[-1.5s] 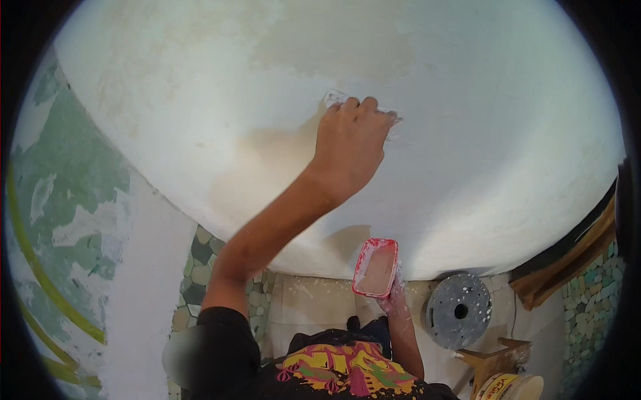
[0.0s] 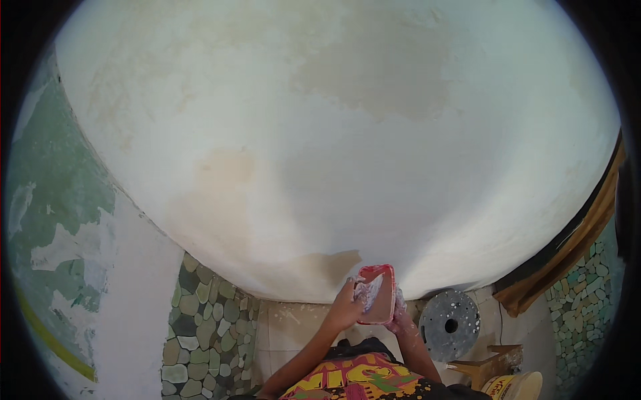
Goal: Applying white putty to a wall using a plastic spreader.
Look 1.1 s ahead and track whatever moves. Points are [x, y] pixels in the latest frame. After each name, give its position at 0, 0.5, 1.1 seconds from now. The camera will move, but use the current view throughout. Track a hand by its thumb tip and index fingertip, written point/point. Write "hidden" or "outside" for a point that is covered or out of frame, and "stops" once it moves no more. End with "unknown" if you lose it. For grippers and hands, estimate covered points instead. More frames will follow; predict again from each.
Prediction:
red tub of putty: [376, 295] [355, 294] [353, 312]
putty-covered plastic spreader: [369, 291] [339, 293] [365, 297]
left hand: [365, 293]/[363, 279] [331, 294]/[343, 285] [331, 303]/[355, 300]
right hand: [395, 290]/[378, 285] [368, 289]/[359, 287] [370, 312]/[358, 292]

